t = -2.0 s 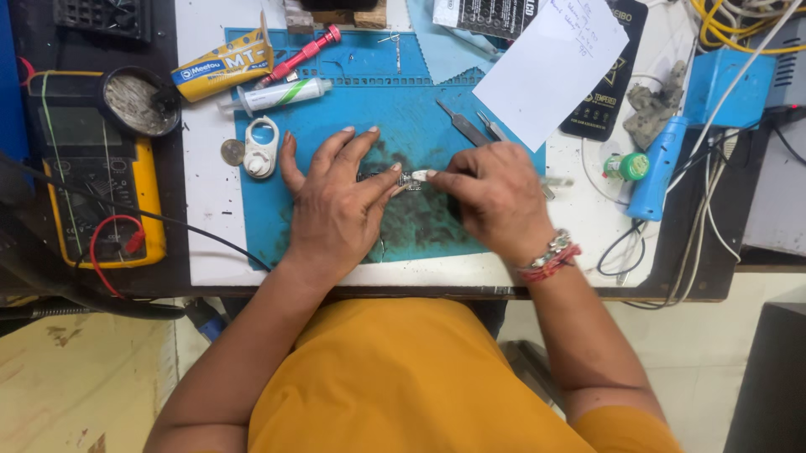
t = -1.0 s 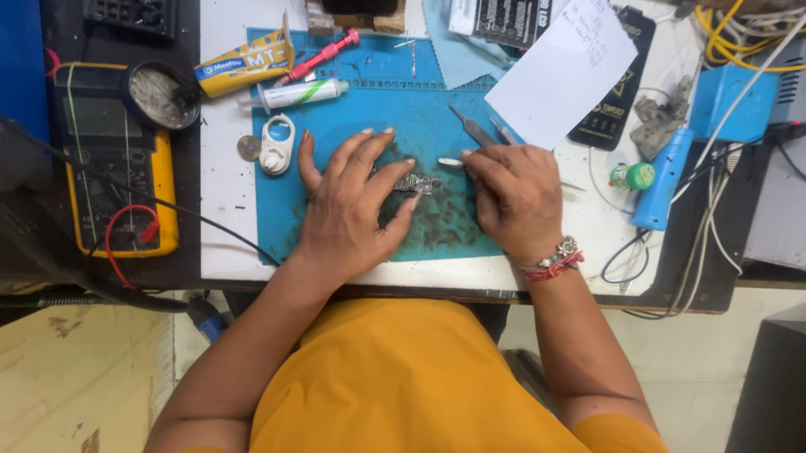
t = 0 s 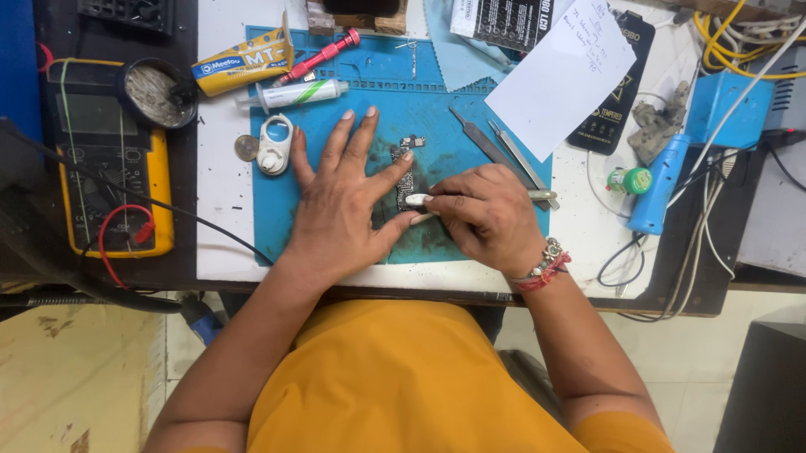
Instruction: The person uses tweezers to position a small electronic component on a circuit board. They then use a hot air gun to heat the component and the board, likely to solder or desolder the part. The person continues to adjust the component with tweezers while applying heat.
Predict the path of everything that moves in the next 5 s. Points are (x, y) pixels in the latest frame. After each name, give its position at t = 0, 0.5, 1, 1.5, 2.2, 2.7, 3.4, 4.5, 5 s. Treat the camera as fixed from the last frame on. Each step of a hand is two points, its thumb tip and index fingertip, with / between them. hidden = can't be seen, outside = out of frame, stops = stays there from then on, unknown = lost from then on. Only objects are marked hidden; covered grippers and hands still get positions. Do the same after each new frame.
white and green toothbrush: (482, 198) (487, 198) (468, 195) (479, 197) (467, 202) (488, 182) (480, 181) (467, 177) (499, 206)
right hand: (441, 208)/(427, 202) (453, 209)/(426, 201) (431, 214)/(407, 208) (442, 214)/(419, 207) (434, 219)/(405, 210) (455, 196)/(424, 187) (441, 197)/(413, 188) (415, 189)/(384, 176) (469, 223)/(439, 212)

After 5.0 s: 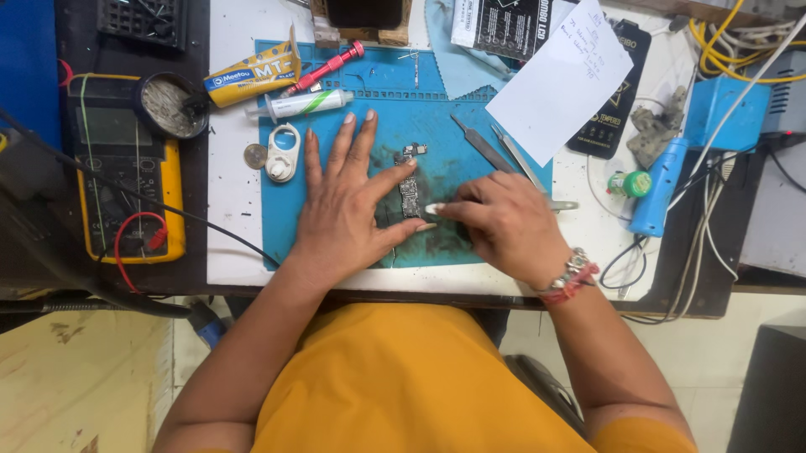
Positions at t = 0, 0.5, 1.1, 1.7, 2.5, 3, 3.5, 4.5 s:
white and green toothbrush: (501, 206) (584, 164) (564, 166) stops
metal tweezers: (523, 165) (523, 165) (519, 146) (571, 194) (456, 199) (452, 205) stops
left hand: (424, 230)/(410, 169) (425, 229)/(407, 157) outside outside (402, 216)/(394, 175) (400, 212)/(397, 181) stops
right hand: (473, 222)/(444, 212) (529, 158)/(533, 147) (531, 160)/(534, 157) (578, 173)/(603, 163) (442, 208)/(447, 193) (433, 211)/(436, 202) stops

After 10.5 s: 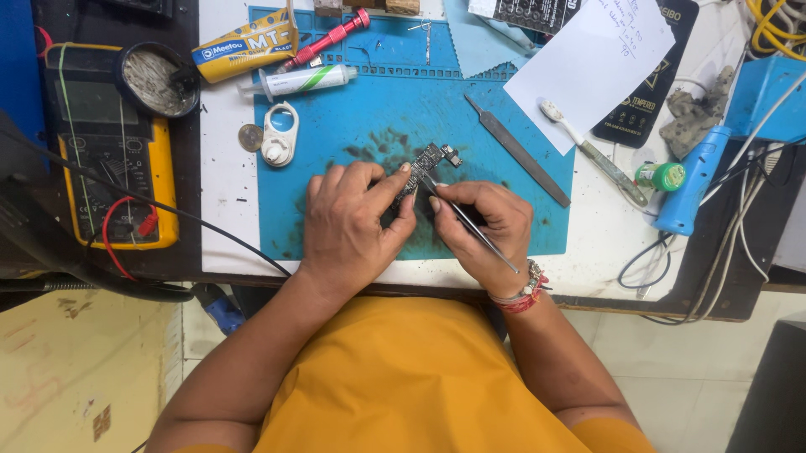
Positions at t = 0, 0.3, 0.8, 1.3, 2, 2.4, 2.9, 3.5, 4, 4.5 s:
metal tweezers: (469, 223) (468, 223) (468, 223) (489, 210) (484, 213) (487, 223) stops
left hand: (411, 203)/(408, 170) (412, 203)/(409, 171) (411, 203)/(408, 171) (400, 205)/(414, 165) (414, 212)/(414, 187) (422, 218)/(426, 191) stops
right hand: (438, 203)/(443, 191) (437, 203)/(442, 191) (435, 201)/(441, 192) (455, 195)/(467, 173) (453, 193)/(460, 181) (451, 202)/(455, 193) stops

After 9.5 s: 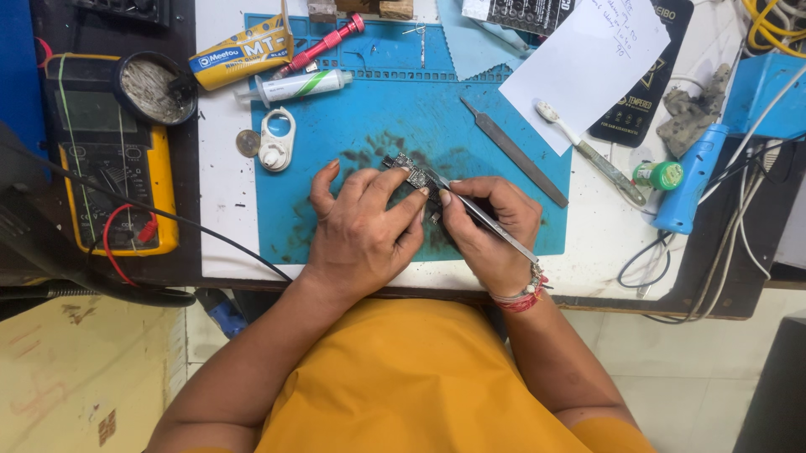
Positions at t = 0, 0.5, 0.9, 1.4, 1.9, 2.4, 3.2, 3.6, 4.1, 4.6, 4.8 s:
left hand: (420, 215)/(422, 193) (419, 217)/(423, 192) (419, 216)/(422, 193) (419, 216)/(422, 192) (419, 216)/(422, 193) (420, 217)/(422, 192) (418, 216)/(422, 194) (420, 216)/(411, 192) (413, 215)/(408, 172) (410, 209)/(395, 178) (410, 209)/(395, 180)
right hand: (446, 194)/(456, 187) (446, 194)/(454, 185) (445, 193)/(454, 184) (446, 193)/(456, 185) (446, 192)/(456, 185) (446, 192)/(456, 185) (445, 192)/(453, 185) (454, 191)/(464, 181) (467, 192)/(473, 179) (444, 199)/(456, 190) (442, 201)/(454, 190)

